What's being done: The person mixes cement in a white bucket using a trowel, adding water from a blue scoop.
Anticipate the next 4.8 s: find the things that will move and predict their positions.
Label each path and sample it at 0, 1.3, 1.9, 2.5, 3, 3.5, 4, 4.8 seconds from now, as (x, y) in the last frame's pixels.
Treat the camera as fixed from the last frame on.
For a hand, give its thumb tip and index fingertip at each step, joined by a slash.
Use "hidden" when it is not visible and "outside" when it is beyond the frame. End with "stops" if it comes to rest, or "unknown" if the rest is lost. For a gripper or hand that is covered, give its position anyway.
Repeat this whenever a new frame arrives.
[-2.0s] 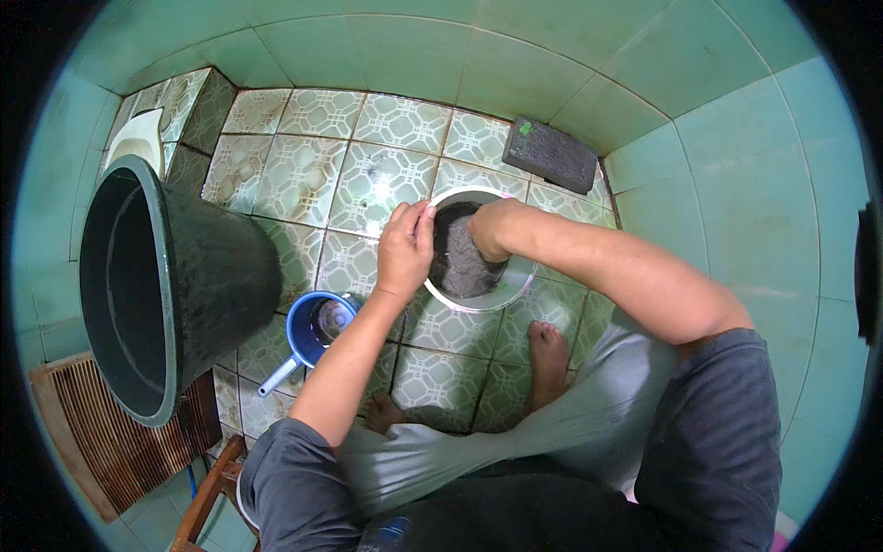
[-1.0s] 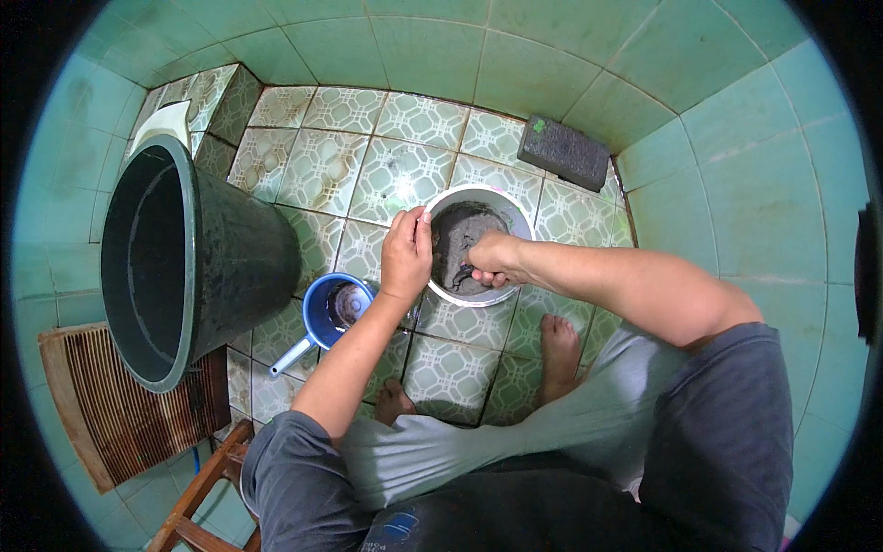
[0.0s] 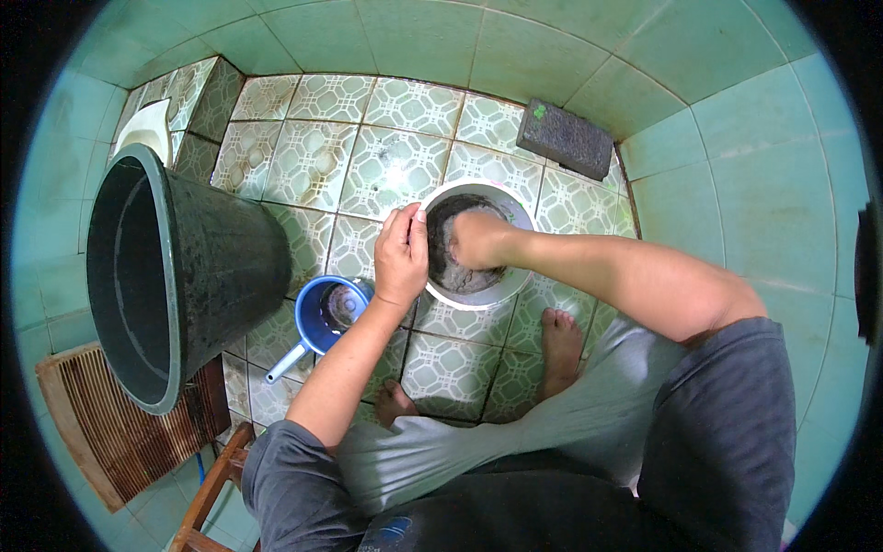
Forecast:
small trowel: hidden hidden (473, 259) (458, 249) (464, 249) (459, 250) stops
right hand: (465, 249)/(468, 247) (478, 249)/(480, 239) (483, 257)/(489, 266) (459, 236)/(467, 254) (468, 256)/(461, 245) (511, 230)/(505, 221) (498, 263)/(491, 256) (475, 256)/(475, 245)

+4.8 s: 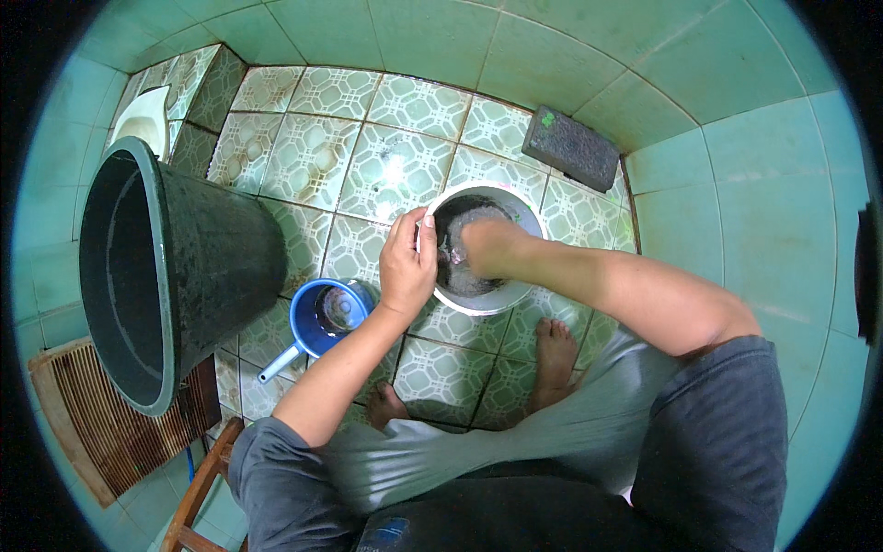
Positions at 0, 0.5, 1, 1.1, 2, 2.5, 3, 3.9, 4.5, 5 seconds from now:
white cement bucket: (481, 248) (486, 249) (429, 213) (405, 212) outside outside outside hidden (159, 525) hidden
small trowel: (455, 255) (460, 264) (468, 280) (466, 303) outside outside (336, 543) hidden hidden hidden
blue plastic water scoop: (328, 317) (328, 317) (328, 317) (328, 317) (328, 317) (328, 317) (352, 294) hidden hidden hidden
left hand: (430, 222)/(424, 213) (436, 265)/(424, 259) (404, 277)/(370, 260) (365, 307)/(317, 278) outside outside outside unknown
right hand: (477, 266)/(477, 255) (486, 257)/(487, 252) (483, 307)/(489, 291) (485, 331)/(498, 310) (371, 275)/(405, 283) (317, 386)/(346, 400) (355, 310)/(357, 310) unknown

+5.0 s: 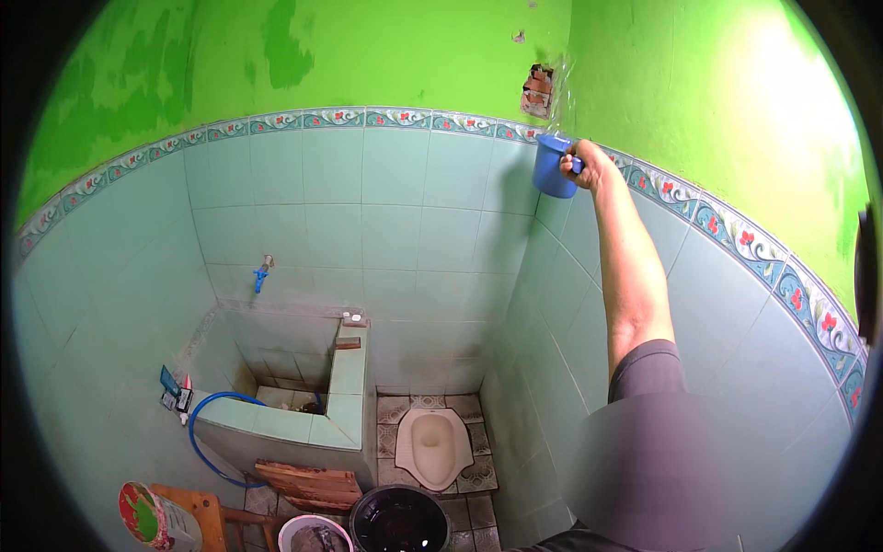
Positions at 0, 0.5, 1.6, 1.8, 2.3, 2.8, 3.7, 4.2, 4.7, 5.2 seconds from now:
white cement bucket: (315, 537) (303, 549) outside outside outside (309, 543) outside outside outside outside
small trowel: hidden hidden outside outside outside outside (316, 551) outside outside outside
blue plastic water scoop: (557, 166) (535, 292) outside outside outside (585, 205) (470, 448) (427, 529) (418, 537) (484, 454)
right hand: (567, 151)/(566, 150) (548, 294)/(548, 296) outside outside outside/(523, 547) (593, 174)/(605, 176) (497, 446)/(501, 439) (449, 529)/(455, 519) (439, 542)/(445, 534) (501, 429)/(513, 427)

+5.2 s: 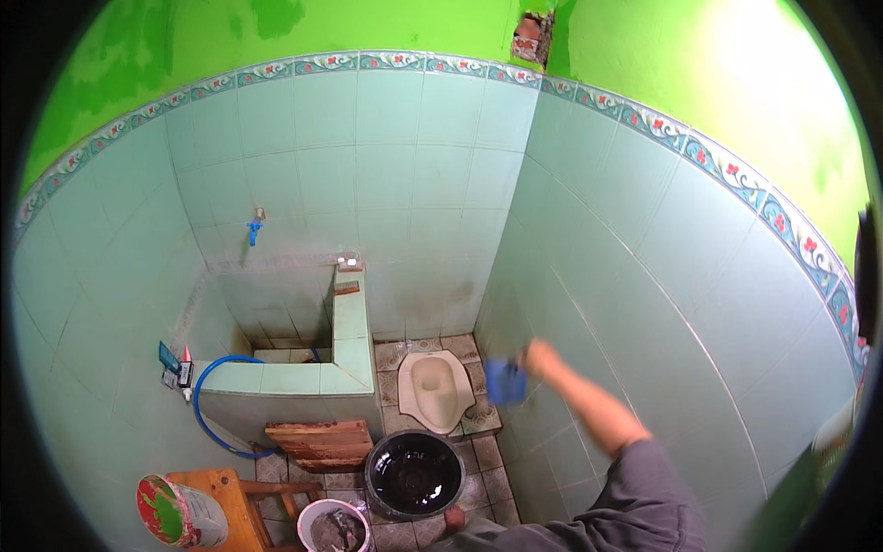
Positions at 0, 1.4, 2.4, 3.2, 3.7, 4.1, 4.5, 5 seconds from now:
white cement bucket: (334, 529) (346, 529) outside outside outside (346, 534) (343, 507) (351, 479)
small trowel: (345, 529) (356, 525) outside outside outside (357, 530) (356, 505) (354, 507)
blue plastic water scoop: (506, 381) (444, 467) (423, 489) (447, 482) (421, 482) (460, 444) (514, 463) (560, 119)
left hand: (325, 548)/(320, 548) (336, 546)/(326, 548) outside outside outside (333, 550)/(328, 548) (332, 523)/(327, 522) (343, 508)/(336, 507)
right hand: (519, 356)/(530, 354) (462, 464)/(466, 458) (443, 497)/(447, 492) (422, 480)/(423, 479) (431, 482)/(431, 473) (485, 470)/(488, 456) (528, 457)/(532, 451) (574, 87)/(582, 90)

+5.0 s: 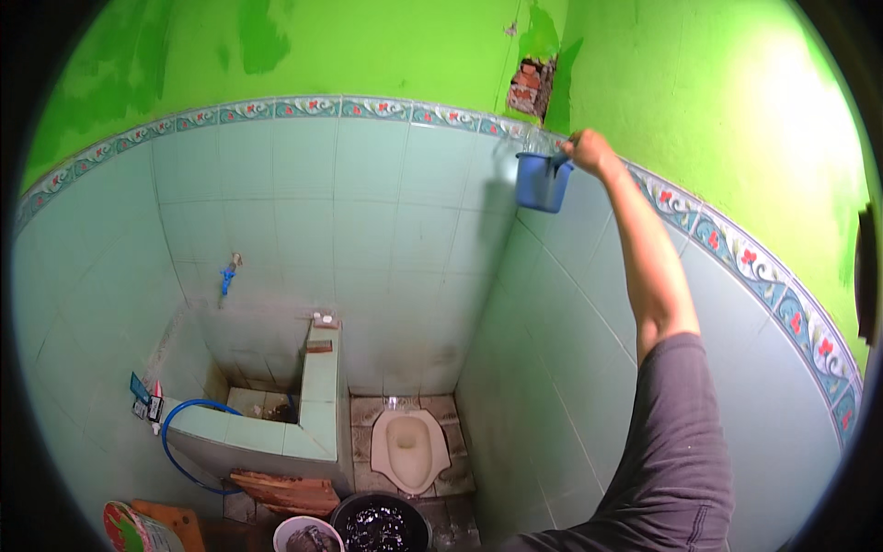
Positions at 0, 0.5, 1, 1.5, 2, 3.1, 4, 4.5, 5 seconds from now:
white cement bucket: (308, 537) (315, 536) outside outside outside (362, 538) (362, 505) (344, 520) (377, 477)
small trowel: outside outside outside outside outside (373, 532) (377, 499) (357, 513) (391, 475)
blue plastic water scoop: (544, 182) (504, 245) (399, 520) (384, 533) (383, 527) (383, 527) hidden hidden hidden
left hand: outside outside outside outside outside outside (338, 527)/(335, 532) (323, 544)/(321, 550) (343, 489)/(337, 494)
right hand: (559, 152)/(568, 155) (526, 245)/(535, 243) (401, 523)/(407, 516) outside/(399, 545) outside (495, 498)/(498, 500) (493, 477)/(495, 479) (472, 477)/(474, 477) (427, 444)/(423, 442)

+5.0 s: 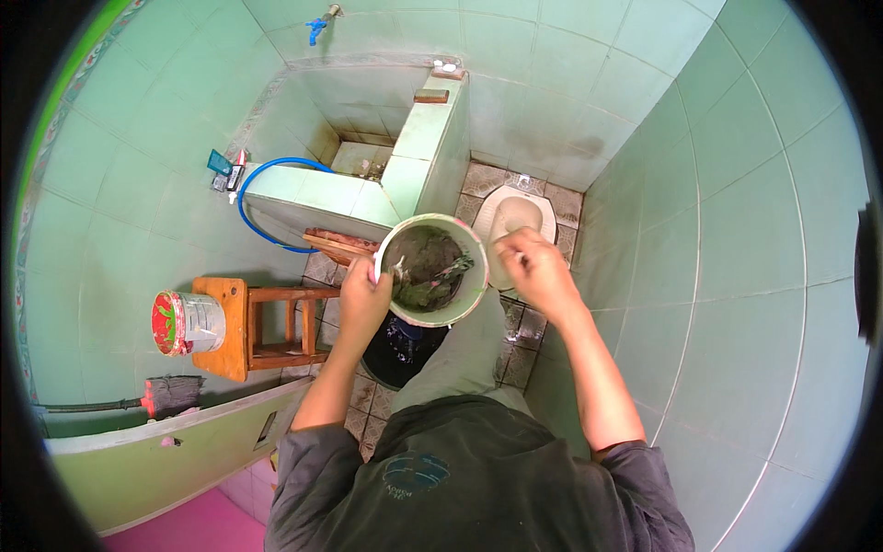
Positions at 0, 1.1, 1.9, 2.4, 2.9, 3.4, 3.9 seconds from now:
white cement bucket: (432, 270) (559, 50) (566, 55) (603, 76) (619, 78) (597, 72) (602, 46)
small trowel: (450, 273) (568, 79) (593, 60) (642, 91) (666, 85) (654, 59) (663, 37)
left hand: (383, 275)/(373, 281) (524, 40)/(519, 35) (535, 39)/(528, 37) (567, 56)/(557, 53) (588, 59)/(580, 59) (571, 58)/(565, 58) (566, 31)/(560, 32)
right hand: (507, 251)/(505, 245) (576, 83)/(584, 86) (607, 64)/(615, 73) (653, 97)/(655, 108) (679, 95)/(672, 101) (677, 78)/(666, 78) (681, 53)/(655, 46)

